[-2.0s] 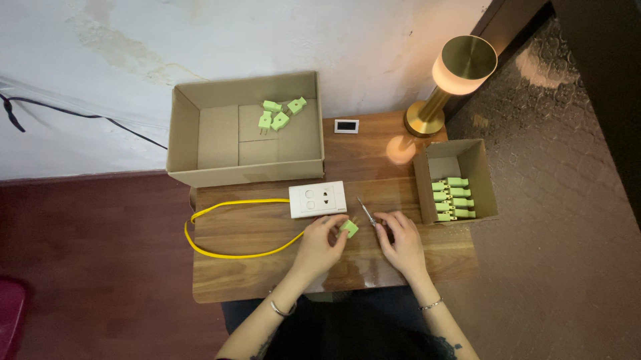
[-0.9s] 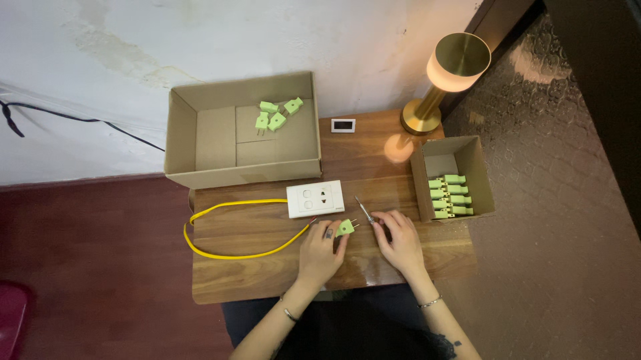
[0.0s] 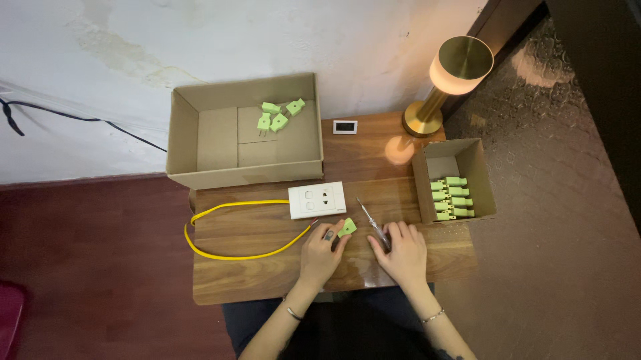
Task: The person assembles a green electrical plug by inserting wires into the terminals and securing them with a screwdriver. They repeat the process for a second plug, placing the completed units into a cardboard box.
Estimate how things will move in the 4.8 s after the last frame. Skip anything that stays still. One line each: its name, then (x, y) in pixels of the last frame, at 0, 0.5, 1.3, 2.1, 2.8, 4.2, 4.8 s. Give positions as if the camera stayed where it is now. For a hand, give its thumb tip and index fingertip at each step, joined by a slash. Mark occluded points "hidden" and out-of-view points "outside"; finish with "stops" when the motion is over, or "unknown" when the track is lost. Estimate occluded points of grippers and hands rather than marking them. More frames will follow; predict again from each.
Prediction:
clear-handled screwdriver: (376, 226) (385, 231) (378, 240) (375, 242) (371, 242) stops
right hand: (371, 240)/(385, 235) (389, 235)/(397, 237) (384, 242)/(385, 242) (378, 243)/(380, 241) (372, 245)/(378, 245) (366, 248)/(366, 244) (371, 243)/(375, 238)

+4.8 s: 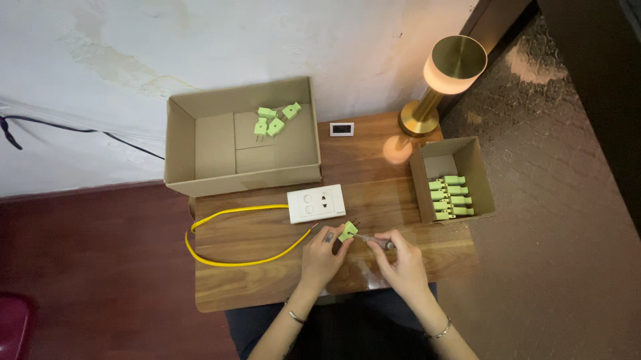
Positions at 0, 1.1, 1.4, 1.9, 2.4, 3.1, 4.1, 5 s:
right hand: (371, 245)/(375, 241) (375, 242)/(374, 239) (377, 242)/(379, 239) (375, 245)/(377, 241) (370, 249)/(372, 243) (390, 260)/(366, 248) (370, 246)/(369, 244) (383, 248)/(370, 231)

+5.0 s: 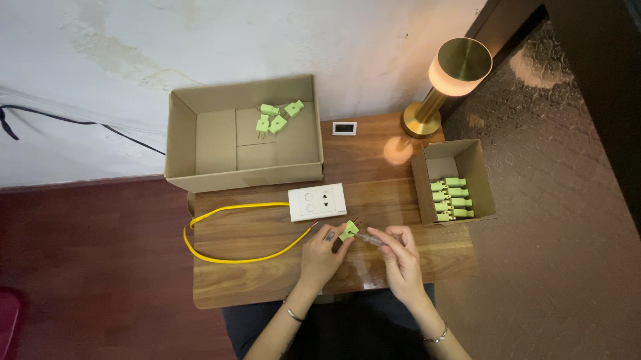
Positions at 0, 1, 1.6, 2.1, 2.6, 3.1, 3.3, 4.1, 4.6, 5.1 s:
right hand: (385, 247)/(372, 230) (381, 247)/(377, 236) (384, 249)/(375, 243) (382, 245)/(384, 236) (393, 245)/(385, 239) (387, 244)/(389, 237) (388, 243)/(386, 237) (386, 242)/(388, 236) (383, 248)/(382, 246) (389, 246)/(383, 242)

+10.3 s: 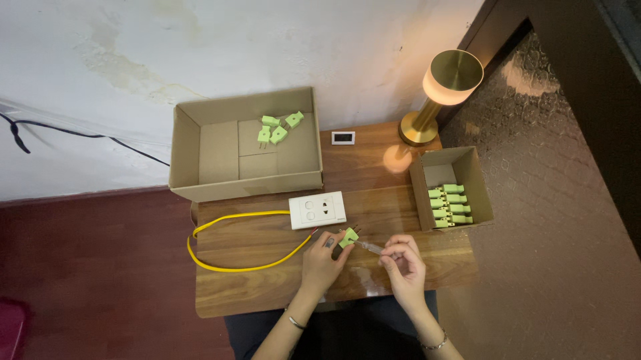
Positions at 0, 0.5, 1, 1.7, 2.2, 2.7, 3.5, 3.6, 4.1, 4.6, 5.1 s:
clear-handled screwdriver: (376, 249) (375, 247) (377, 247) (387, 239) (413, 233) stops
right hand: (383, 256)/(382, 255) (383, 253)/(381, 250) (391, 251)/(380, 247) (401, 255)/(400, 248) (413, 254)/(412, 245) (404, 257)/(401, 248) (355, 257)/(350, 235) (356, 256)/(350, 235) (355, 256)/(350, 237) stops

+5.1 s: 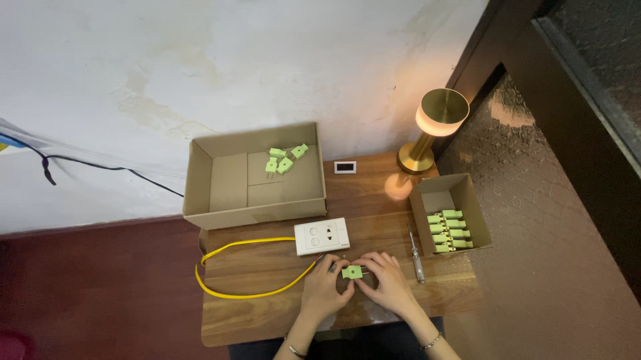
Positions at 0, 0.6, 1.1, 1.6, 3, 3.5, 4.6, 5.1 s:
right hand: (356, 281)/(352, 265) (357, 280)/(353, 265) (370, 259)/(369, 245) (367, 261)/(363, 249) (374, 259)/(366, 246) (366, 267)/(362, 262) (367, 269)/(365, 268) (376, 261)/(375, 261)

